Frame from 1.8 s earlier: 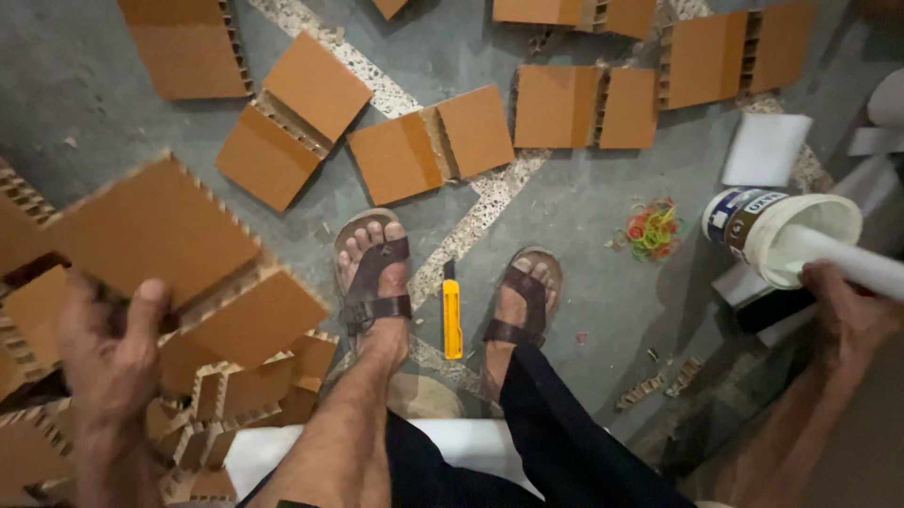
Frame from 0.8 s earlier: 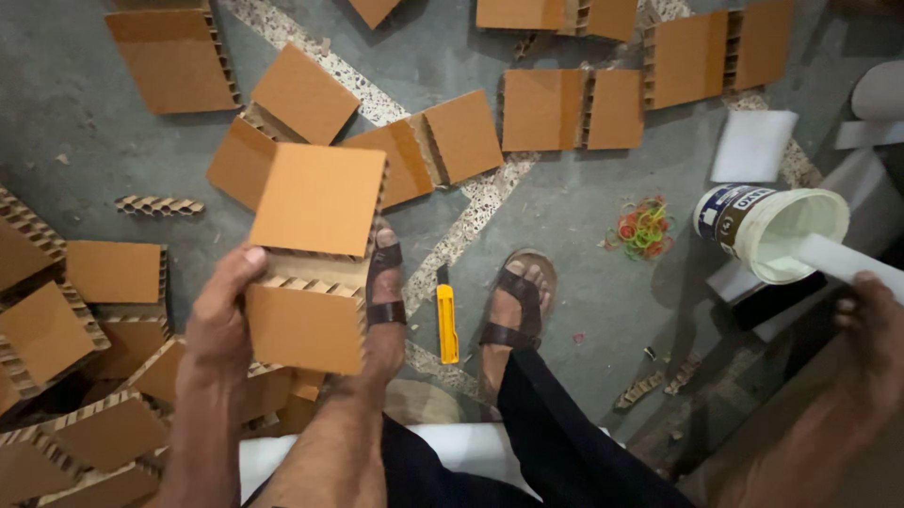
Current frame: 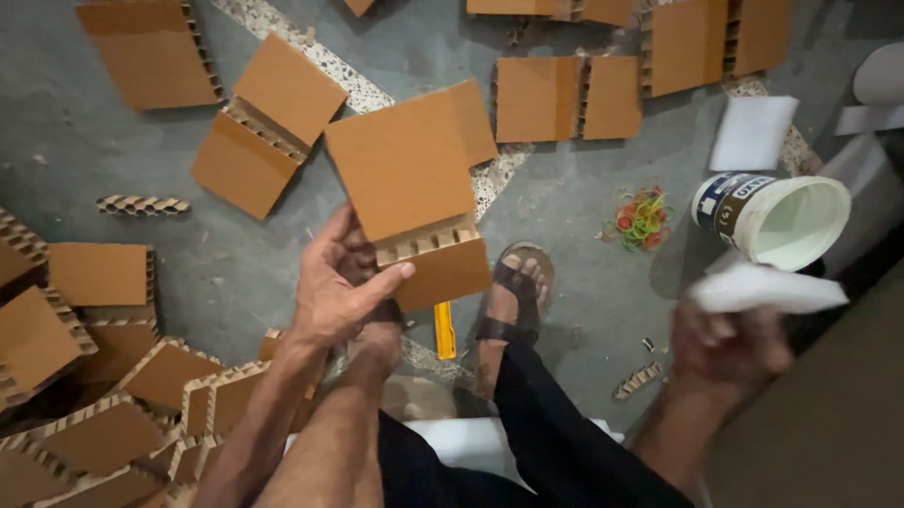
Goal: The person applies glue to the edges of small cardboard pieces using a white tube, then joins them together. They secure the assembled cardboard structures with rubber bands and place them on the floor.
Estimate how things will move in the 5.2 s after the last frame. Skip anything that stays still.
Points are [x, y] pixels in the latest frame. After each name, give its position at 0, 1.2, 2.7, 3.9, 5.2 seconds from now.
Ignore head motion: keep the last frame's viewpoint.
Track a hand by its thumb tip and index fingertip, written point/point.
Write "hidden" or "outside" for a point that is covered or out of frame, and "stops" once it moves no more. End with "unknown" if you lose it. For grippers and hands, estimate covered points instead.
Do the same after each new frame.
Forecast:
white foam glue applicator stick: [770, 291] [546, 290] [619, 205] [615, 335] [646, 293]
notched honeycomb cardboard piece: [417, 219] [449, 226] [458, 208] [463, 186] [464, 212]
left hand: [406, 267]/[382, 193] [450, 301]/[464, 261] [432, 261]/[438, 224] [434, 223]/[438, 194] [464, 242]/[459, 213]
right hand: [767, 324]/[755, 288] [499, 262]/[512, 253] [546, 204]/[579, 180] [555, 298]/[575, 275] [550, 251]/[572, 240]

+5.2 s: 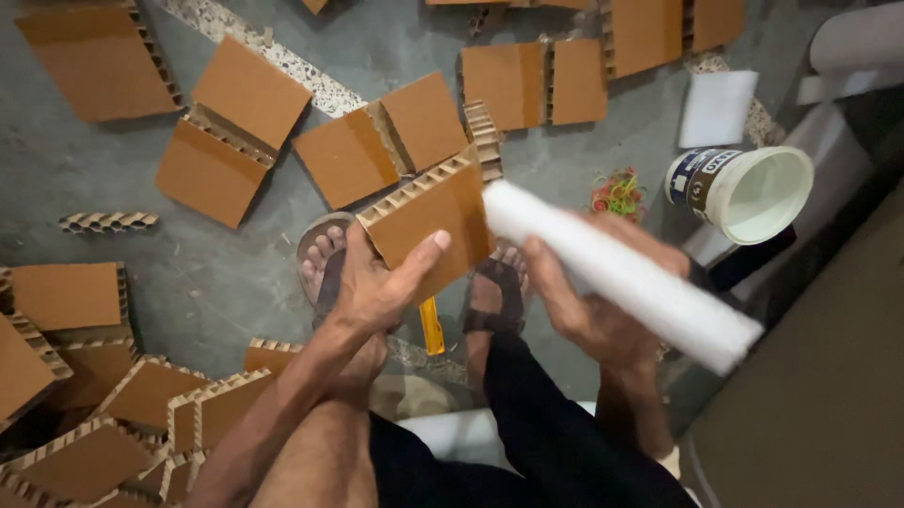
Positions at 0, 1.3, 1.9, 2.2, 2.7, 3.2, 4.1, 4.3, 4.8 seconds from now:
white foam glue applicator stick: [621, 275] [732, 278] [716, 276] [747, 285] [733, 286] [739, 279] [833, 215] [802, 193] [882, 210]
notched honeycomb cardboard piece: [441, 209] [535, 202] stops
notched honeycomb cardboard piece: [71, 322] [71, 322] [71, 322] [70, 325] [74, 285] [102, 244] [334, 301] [430, 270] [570, 221]
left hand: [441, 238]/[434, 209] [159, 324]/[110, 326] [130, 310]/[31, 272] [114, 342]/[60, 262] [112, 295]/[32, 214] [181, 279]/[63, 248] [366, 219]/[335, 183] [360, 230]/[335, 193] [325, 259]/[315, 223]
right hand: [524, 241]/[545, 228] [672, 253]/[684, 250] [663, 248]/[663, 259] [691, 255]/[710, 252] [676, 257]/[696, 259] [682, 250]/[702, 251] [792, 208]/[800, 202] [768, 191]/[783, 187] [850, 207]/[844, 205]

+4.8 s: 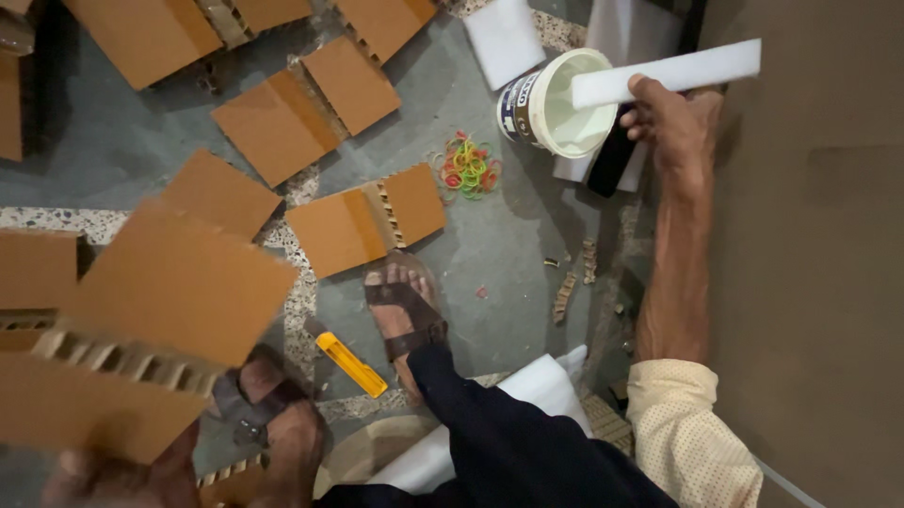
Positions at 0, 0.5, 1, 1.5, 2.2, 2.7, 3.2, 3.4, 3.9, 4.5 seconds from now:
white foam glue applicator stick: [665, 75] [588, 151] [429, 312] [404, 264] [482, 324] [389, 337] [367, 291] [386, 332] [368, 273] [457, 281]
notched honeycomb cardboard piece: [141, 339] [240, 283] [279, 263] [291, 293] [244, 259] [252, 266] [265, 279] [251, 268] [249, 276] [214, 262]
left hand: [186, 379]/[169, 345] [228, 364]/[224, 317] [299, 347]/[297, 320] [306, 359]/[305, 328] [260, 326]/[259, 299] [281, 315]/[278, 287] [295, 314]/[284, 286] [278, 311]/[274, 290] [278, 318]/[269, 289] [223, 302]/[200, 281]
right hand: [640, 85]/[638, 84] [592, 161]/[579, 148] [366, 296]/[370, 275] [335, 261]/[332, 232] [396, 316]/[400, 289] [311, 311]/[314, 285] [298, 281]/[296, 255] [329, 319]/[323, 298] [293, 276]/[300, 258] [396, 293]/[402, 274]

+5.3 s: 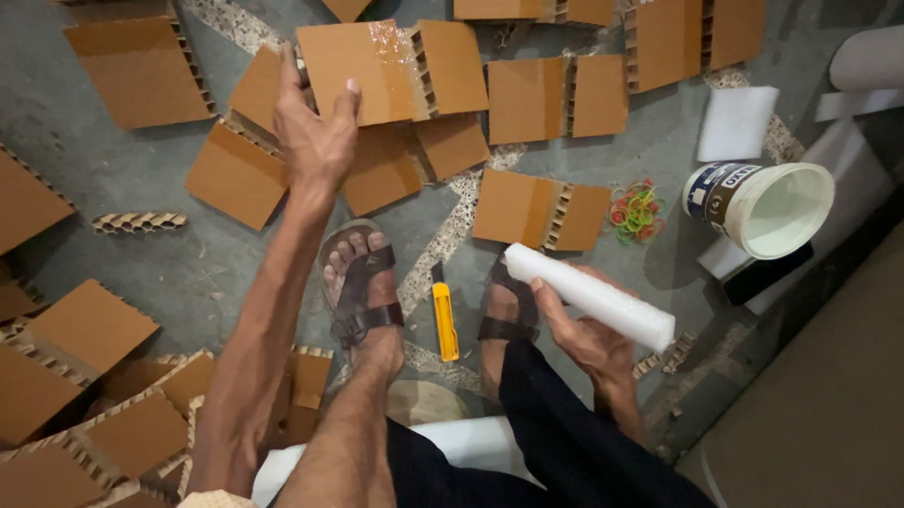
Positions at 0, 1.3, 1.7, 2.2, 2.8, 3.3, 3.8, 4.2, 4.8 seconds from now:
white foam glue applicator stick: [589, 296] [606, 290] [611, 290] [864, 243] [848, 218] [836, 240] [640, 304] [637, 289] [638, 267]
notched honeycomb cardboard piece: hidden hidden hidden hidden [207, 194] [312, 141] [463, 179] [453, 219] [460, 221]
left hand: [351, 84]/[289, 37] [110, 293]/[6, 277] [224, 253]/[169, 244] [389, 347]/[370, 334] [386, 338]/[375, 320] [400, 276]/[409, 241] [403, 253]/[413, 215] [424, 287]/[434, 259] [419, 287]/[432, 246]
right hand: [536, 285]/[550, 272] [547, 276]/[559, 268] [559, 276]/[570, 268] [811, 223]/[831, 227] [805, 212]/[815, 210] [837, 242]/[816, 243] [584, 282]/[601, 257] [558, 249]/[572, 239] [563, 234]/[587, 209]

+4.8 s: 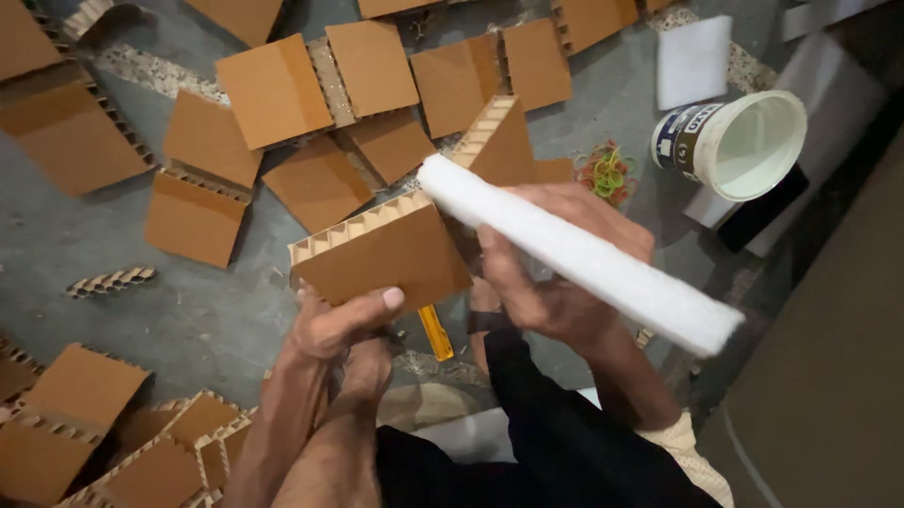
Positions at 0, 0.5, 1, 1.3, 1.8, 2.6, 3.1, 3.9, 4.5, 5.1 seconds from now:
white foam glue applicator stick: [579, 253] [573, 293] [570, 289] [604, 304] [546, 318] [535, 306] [561, 251] [564, 305] [781, 287] [688, 231]
notched honeycomb cardboard piece: [417, 226] [402, 214] [404, 227] [399, 199] [400, 203] [407, 211] [407, 221] [406, 211] [389, 209] [402, 214]
left hand: [385, 299]/[393, 255] [363, 293]/[367, 264] [363, 296]/[371, 250] [348, 273]/[361, 232] [403, 261]/[402, 229] [414, 265]/[412, 238] [417, 270]/[417, 240] [404, 262]/[407, 240] [386, 273]/[383, 233] [388, 275]/[387, 240]
right hand: [501, 231]/[517, 202] [515, 284]/[518, 264] [502, 270]/[507, 249] [527, 290]/[535, 266] [478, 280]/[491, 259] [477, 275]/[482, 260] [475, 219]/[493, 206] [515, 293]/[527, 276] [755, 290]/[807, 247] [677, 250]/[678, 243]

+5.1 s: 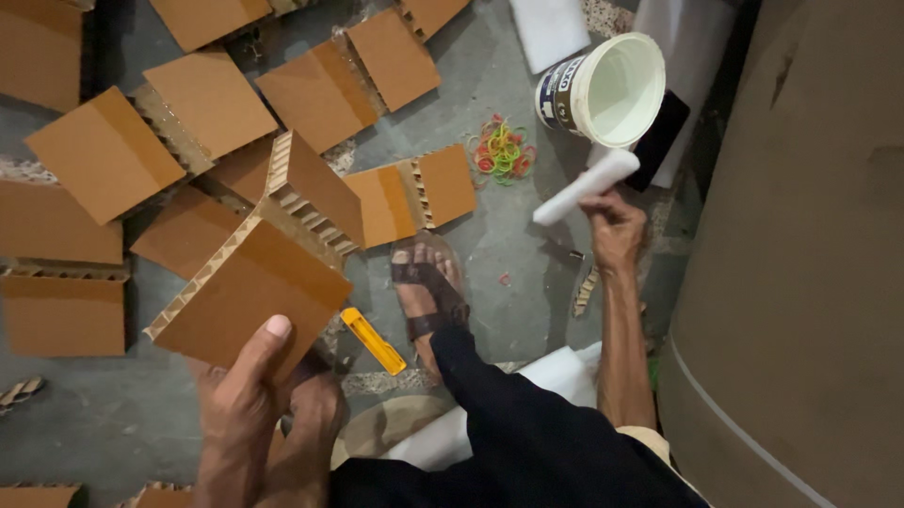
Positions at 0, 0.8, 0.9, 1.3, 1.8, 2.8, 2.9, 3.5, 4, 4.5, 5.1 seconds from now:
notched honeycomb cardboard piece: [275, 257] [375, 293] [372, 314] [352, 287] [326, 294] [310, 279] [312, 282] [319, 277] [322, 276] [309, 275] [284, 289]
small rubber band: hidden hidden hidden hidden hidden hidden hidden [517, 189] [541, 198] [362, 289] [338, 307]
left hand: [276, 325]/[267, 287] [335, 381]/[339, 309] [331, 384]/[345, 308] [327, 339]/[323, 270] [318, 317]/[302, 274] [347, 313]/[276, 274] [353, 314]/[279, 273] [358, 314]/[287, 269] [359, 315]/[289, 270] [348, 309]/[281, 263] [335, 321]/[322, 289]
right hand: [585, 206]/[582, 199] [466, 258]/[460, 201] [445, 260]/[407, 223] [390, 315]/[391, 315] [361, 308]/[357, 273] [359, 305]/[360, 277] [365, 306]/[356, 282] [514, 192]/[520, 179] [530, 188]/[532, 188] [372, 289]/[369, 292] [354, 302]/[348, 301]

